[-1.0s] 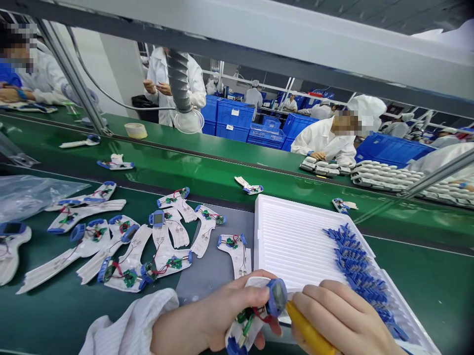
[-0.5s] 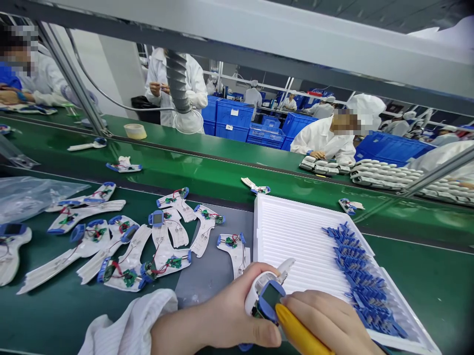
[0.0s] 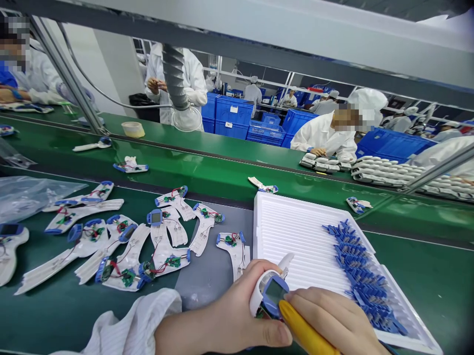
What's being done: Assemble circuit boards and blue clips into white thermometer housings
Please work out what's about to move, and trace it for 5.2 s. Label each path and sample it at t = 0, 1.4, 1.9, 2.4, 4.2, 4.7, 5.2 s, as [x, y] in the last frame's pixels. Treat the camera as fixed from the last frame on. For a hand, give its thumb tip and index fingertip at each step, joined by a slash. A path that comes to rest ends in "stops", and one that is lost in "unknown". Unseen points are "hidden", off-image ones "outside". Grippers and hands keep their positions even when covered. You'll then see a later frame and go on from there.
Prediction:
white thermometer housing with blue display: [271, 292] hidden hidden [218, 245] [212, 245] [209, 236] [210, 236]
white thermometer housing with circuit board: [264, 185] [224, 201] [213, 197] stops
small blue plastic clip: hidden hidden hidden [290, 193] hidden [219, 238] [221, 238]
right hand: [316, 338]/[287, 307] [234, 199]/[231, 194] unknown

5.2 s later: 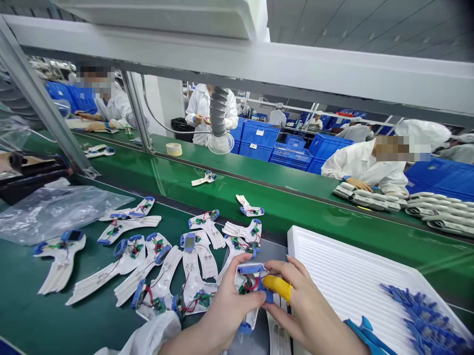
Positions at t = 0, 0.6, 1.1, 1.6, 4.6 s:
white thermometer housing with blue display: [252, 286] [252, 290] [265, 258] [271, 211] outside
small blue plastic clip: [265, 292] [267, 302] [274, 262] [274, 218] hidden
right hand: [269, 295]/[263, 282] [276, 300]/[279, 283] [292, 242]/[288, 245] [271, 218]/[270, 212] unknown

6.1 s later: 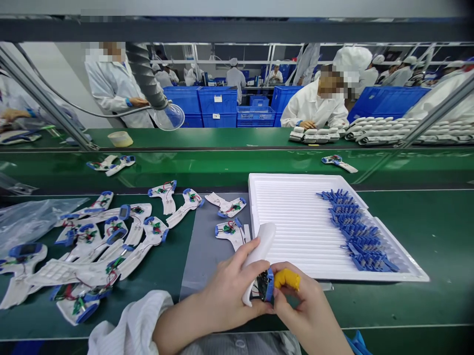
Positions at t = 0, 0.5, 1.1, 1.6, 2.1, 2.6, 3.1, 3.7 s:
white thermometer housing with blue display: [258, 271] [264, 287] [263, 282] [243, 258] [235, 256] [239, 268] [233, 256] [232, 258]
small blue plastic clip: hidden hidden hidden hidden [341, 246] [259, 284] [254, 266] [251, 265]
left hand: [271, 314]/[270, 266] [274, 338]/[272, 266] [268, 313]/[272, 272] [251, 272]/[245, 253] [242, 251]/[238, 243] [251, 279]/[245, 243] [245, 262]/[235, 233] [245, 264]/[232, 232]
right hand: [273, 290]/[269, 289] [283, 284]/[270, 278] [266, 290]/[262, 290] [349, 245]/[348, 248] [340, 246]/[335, 247] [269, 275]/[259, 287] [258, 274]/[253, 262] [258, 268]/[256, 262]

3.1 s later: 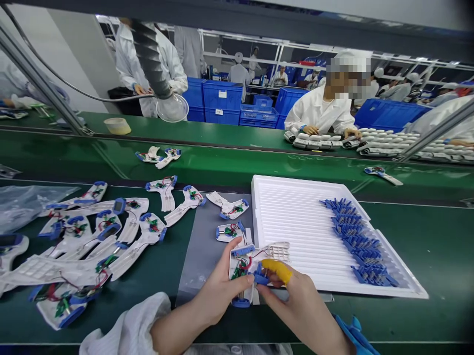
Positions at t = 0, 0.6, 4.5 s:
white thermometer housing with blue display: [244, 268] [241, 270] [286, 172]
left hand: [254, 273]/[239, 238] [253, 275]/[236, 236] outside/[253, 303]
right hand: [263, 285]/[259, 271] [265, 279]/[263, 273] outside/[234, 345]

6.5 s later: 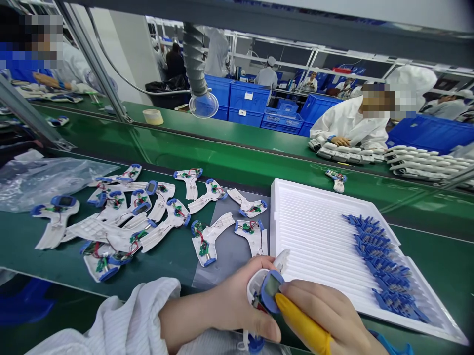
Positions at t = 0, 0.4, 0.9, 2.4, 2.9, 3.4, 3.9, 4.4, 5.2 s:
white thermometer housing with blue display: [265, 291] [269, 291] [273, 280] hidden [256, 244] [245, 248] [279, 297] [276, 296] [281, 324]
small blue plastic clip: hidden hidden hidden hidden hidden [328, 218] [285, 282] [274, 269] [283, 288]
right hand: [301, 324]/[277, 294] [296, 323]/[271, 297] [292, 305]/[276, 289] [338, 215]/[345, 216] [337, 211]/[339, 210] [327, 216]/[326, 218] [294, 281]/[280, 279] [333, 221]/[338, 229] [295, 288]/[289, 292]

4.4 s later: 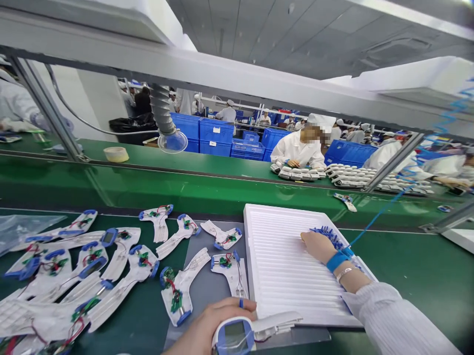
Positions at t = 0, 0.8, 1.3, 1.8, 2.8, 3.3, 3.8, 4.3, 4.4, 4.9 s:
white thermometer housing with blue display: [244, 333] outside [219, 335] [210, 321] [214, 325] [211, 312] [239, 196] stops
white thermometer housing with circuit board: [180, 288] [180, 288] [180, 288] [180, 288] [180, 288] [180, 288] [180, 288] [183, 299] [164, 304] [211, 343]
small blue plastic clip: [241, 303] [252, 322] [251, 316] [249, 311] [242, 316] [232, 312] hidden hidden hidden hidden
left hand: outside/[261, 319] outside/[276, 346] unknown
right hand: [295, 236]/[300, 243] [263, 318]/[259, 324] unknown

